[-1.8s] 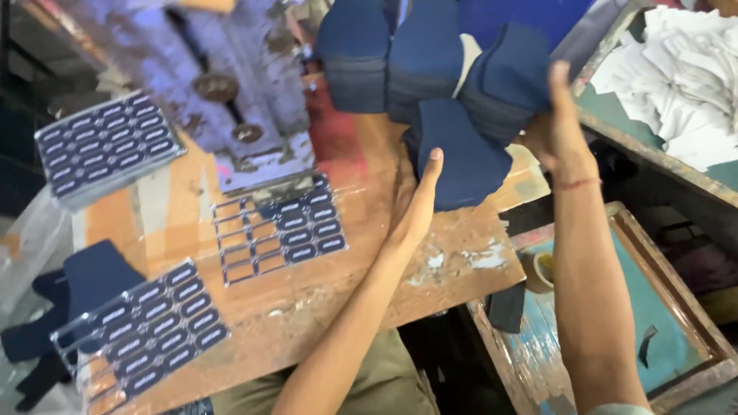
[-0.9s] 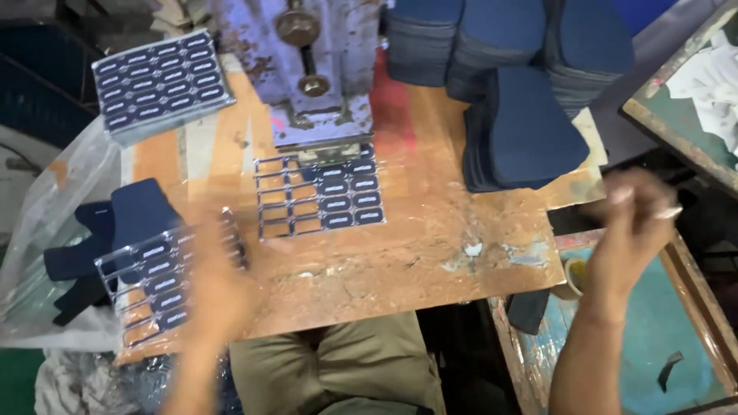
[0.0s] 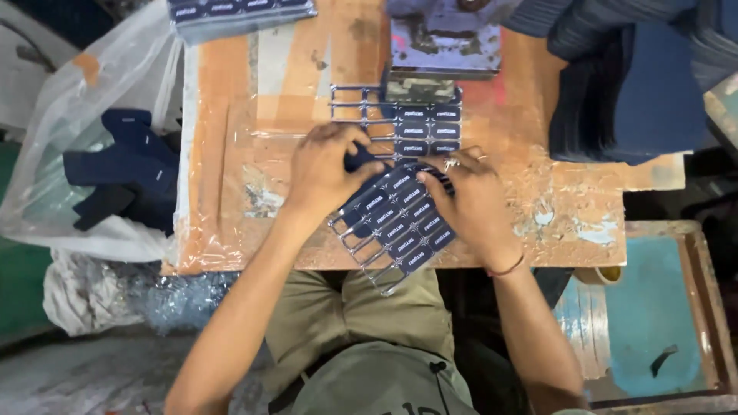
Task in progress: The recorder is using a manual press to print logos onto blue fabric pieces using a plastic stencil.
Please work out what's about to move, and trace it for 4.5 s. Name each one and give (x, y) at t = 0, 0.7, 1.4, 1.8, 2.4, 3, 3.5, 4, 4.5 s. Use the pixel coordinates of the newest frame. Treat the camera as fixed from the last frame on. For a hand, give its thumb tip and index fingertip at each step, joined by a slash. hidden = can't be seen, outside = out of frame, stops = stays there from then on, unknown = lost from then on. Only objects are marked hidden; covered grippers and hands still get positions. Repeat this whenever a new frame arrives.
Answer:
clear plastic sheet of navy logo labels: (394, 225) (513, 202) (562, 212) (562, 212) (562, 212) (562, 212) (490, 186) (431, 100) (430, 107)
clear plastic sheet of navy logo labels: (395, 122) (395, 122) (401, 141) (290, 195) (232, 187) stops
navy blue fabric piece: (363, 179) (204, 142) hidden hidden hidden hidden hidden hidden hidden
navy blue fabric piece: (409, 108) (409, 108) (412, 105) (271, 120) (219, 111) stops
navy blue fabric piece: (661, 92) (661, 92) (661, 92) (549, 96) (417, 100) (410, 99) (411, 97) (419, 97) (419, 97)
left hand: (374, 158)/(351, 127) (278, 186)/(276, 161) (403, 104)/(381, 69) (281, 174)/(274, 169) (372, 148)/(356, 93) (403, 158)/(391, 113) (398, 163)/(389, 114) (399, 155)/(367, 85) (398, 155)/(385, 110)
right hand: (427, 182)/(427, 170) (558, 199)/(570, 184) (668, 169)/outside unknown

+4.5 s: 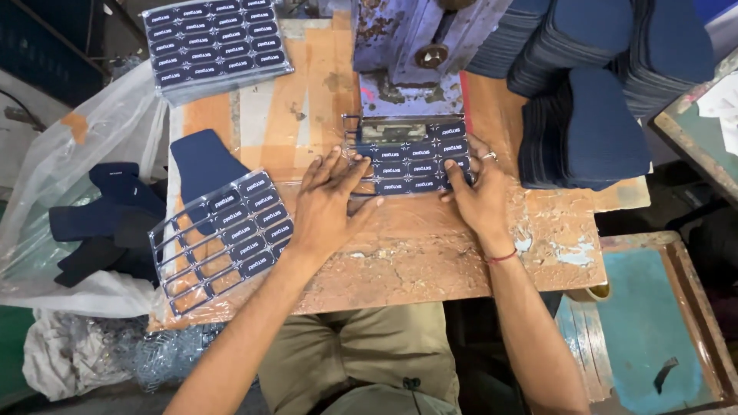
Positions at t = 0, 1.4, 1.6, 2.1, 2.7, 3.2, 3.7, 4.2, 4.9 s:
clear plastic sheet of navy logo labels: (406, 156) (412, 158) (412, 158) (412, 158) (412, 158) (408, 160) (289, 216) (224, 222) (224, 222)
clear plastic sheet of navy logo labels: (223, 242) (331, 293) (366, 267) (360, 346) (463, 232) (525, 237) stops
navy blue fabric piece: (206, 171) (310, 225) (345, 197) (346, 208) hidden hidden hidden hidden hidden
navy blue fabric piece: (394, 148) (394, 148) (394, 148) (394, 148) (394, 148) (391, 144) (251, 163) (194, 170) (194, 170)
navy blue fabric piece: (604, 127) (604, 127) (604, 127) (604, 127) (604, 127) (604, 127) (485, 148) (396, 164) (389, 142)
left hand: (380, 201)/(365, 160) (321, 260)/(316, 243) (363, 217)/(360, 209) (356, 209)/(353, 202) (223, 202)/(189, 191) (380, 147)/(365, 117) (254, 220)/(250, 218) (272, 196)/(219, 143) (385, 195)/(376, 155)
right hand: (449, 162)/(461, 133) (408, 272)/(412, 230) (399, 231)/(401, 221) (407, 311)/(405, 306) (523, 225)/(531, 207) (613, 208)/(663, 173) (585, 202)/(582, 178) (396, 249)/(413, 196) (448, 234)/(484, 189)

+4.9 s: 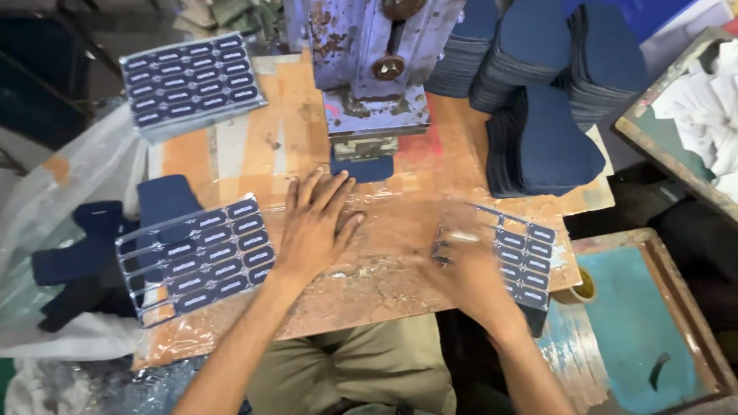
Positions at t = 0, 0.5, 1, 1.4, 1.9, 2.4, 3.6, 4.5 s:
clear plastic sheet of navy logo labels: (198, 258) (198, 258) (198, 258) (198, 258) (198, 258) (198, 258) (331, 400) (465, 213)
clear plastic sheet of navy logo labels: (502, 251) (454, 246) (350, 176) (350, 176) (350, 178) (350, 175) (353, 177) (365, 165)
navy blue fabric piece: (168, 210) (168, 210) (168, 210) (168, 210) (168, 210) (168, 210) (333, 254) hidden
navy blue fabric piece: (362, 167) (366, 166) (366, 171) (366, 171) (366, 171) (366, 171) (366, 171) (355, 136)
left hand: (362, 218)/(350, 180) (360, 222)/(347, 180) (347, 210)/(343, 183) (346, 209)/(344, 184) (346, 209)/(344, 184) (343, 234)/(330, 201) (342, 212)/(343, 219) (354, 170)/(308, 136)
right hand: (424, 251)/(454, 206) (517, 236)/(515, 232) (400, 183)/(405, 154) (399, 187)/(405, 155) (399, 187)/(404, 156) (407, 196)/(412, 162) (389, 376)/(379, 377) (501, 207)/(509, 193)

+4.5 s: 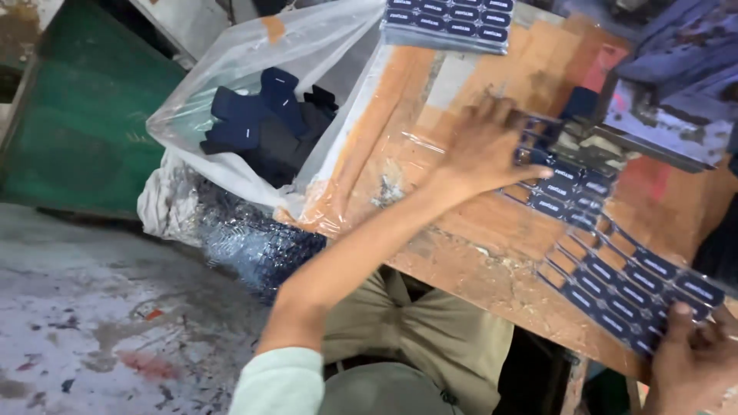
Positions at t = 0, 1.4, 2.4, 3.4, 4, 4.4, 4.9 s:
clear plastic sheet of navy logo labels: (628, 288) (683, 364) (683, 364) (579, 179) (584, 180) (587, 183) (603, 186)
clear plastic sheet of navy logo labels: (556, 179) (363, 185) (356, 182) (356, 182) (356, 182) (356, 182) (351, 188)
navy blue fabric piece: (565, 144) (382, 135) (388, 131) (388, 131) (388, 131) (388, 131) (363, 132)
navy blue fabric piece: hidden (539, 247) (564, 178) (573, 178) stops
left hand: (542, 177)/(515, 119) (354, 190)/(329, 121) (531, 226)/(542, 180) (525, 222)/(527, 152) (526, 216)/(530, 171) (531, 221)/(533, 173) (359, 174)/(340, 132)
right hand: (679, 308)/(700, 300) (516, 336)/(546, 299) (565, 286)/(610, 254) (607, 195)/(629, 177) (625, 192)/(650, 175) (626, 195)/(655, 176) (622, 297)/(643, 277)

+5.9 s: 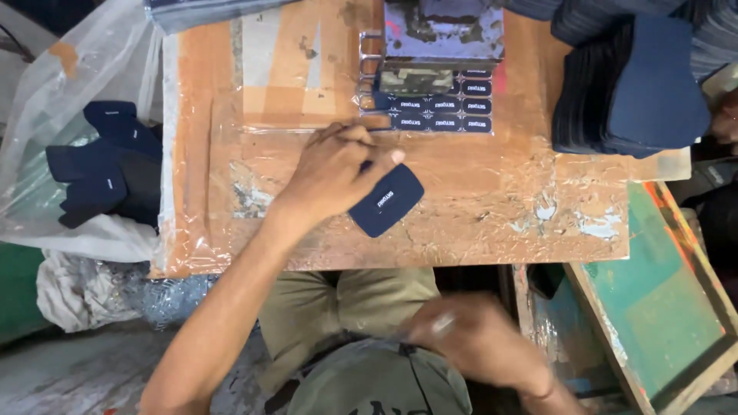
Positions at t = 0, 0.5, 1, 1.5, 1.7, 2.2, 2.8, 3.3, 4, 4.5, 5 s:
clear plastic sheet of navy logo labels: (427, 101) (427, 101) (431, 94) (263, 160) (224, 178) (212, 172) stops
clear plastic sheet of navy logo labels: (445, 201) (485, 182) (541, 200) (541, 200) (541, 200) (541, 200) (541, 200) (447, 146) (384, 82) (385, 86) (384, 89)
navy blue fabric piece: (381, 196) (163, 151) hidden hidden hidden hidden hidden hidden hidden hidden hidden
navy blue fabric piece: (406, 101) (406, 101) (400, 86) (213, 113) (188, 126) (182, 123) stops
navy blue fabric piece: (657, 86) (657, 86) (657, 86) (671, 61) (440, 162) (403, 85) (405, 94) (407, 88) (409, 94) stops
left hand: (399, 161)/(388, 165) (208, 151)/(193, 129) (408, 94)/(371, 59) (226, 175)/(219, 171) (202, 198)/(176, 185) (393, 150)/(384, 96) (397, 153)/(384, 106) (397, 163)/(381, 102) (387, 144)/(376, 103) (392, 148)/(379, 107) (389, 156)/(379, 110)
right hand: (423, 332)/(421, 329) (546, 193)/(565, 169) (617, 200)/(651, 181) (697, 132)/(713, 107) (477, 232)/(477, 205) (412, 150)/(420, 100) (546, 219)/(603, 195) (505, 169)/(505, 155) (434, 107)/(456, 65) (438, 108)/(458, 67) (437, 113)/(455, 76)

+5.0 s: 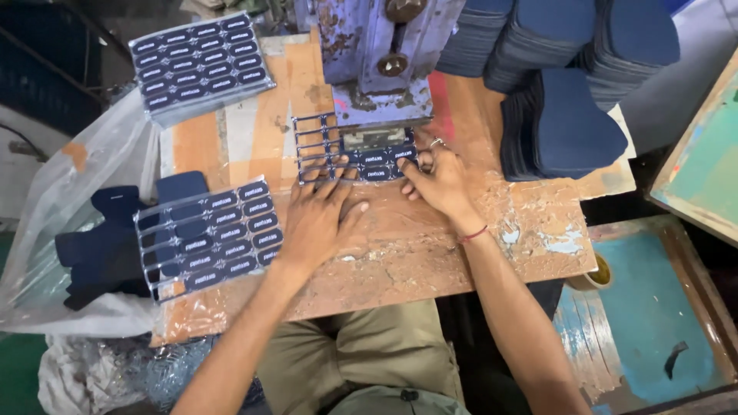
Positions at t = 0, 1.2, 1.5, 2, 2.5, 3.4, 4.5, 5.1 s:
clear plastic sheet of navy logo labels: (210, 239) (371, 240) (378, 406) (488, 195) (530, 232) (530, 232) (530, 232) (508, 249)
clear plastic sheet of navy logo labels: (354, 150) (363, 149) (363, 149) (363, 149) (360, 162) (263, 208) (225, 222) (225, 222)
navy blue fabric piece: (184, 199) (361, 212) (354, 241) (161, 216) hidden hidden hidden hidden
navy blue fabric piece: (372, 154) (372, 154) (372, 154) (372, 154) (358, 153) (245, 165) (216, 187) (216, 187)
navy blue fabric piece: (578, 121) (578, 121) (578, 121) (578, 121) (578, 121) (399, 213) (378, 150) (373, 151)
left hand: (363, 206)/(350, 168) (361, 188)/(339, 206) (367, 199)/(359, 216) (201, 212)/(189, 199) (368, 151)/(345, 107) (229, 204)/(224, 200) (378, 203)/(359, 162) (374, 208)/(356, 163)
right hand: (402, 164)/(414, 131) (398, 210)/(393, 184) (425, 364)/(410, 358) (519, 221)/(528, 207) (576, 233)/(608, 207) (434, 287)/(429, 251) (384, 202)/(385, 169) (544, 237)/(547, 221)

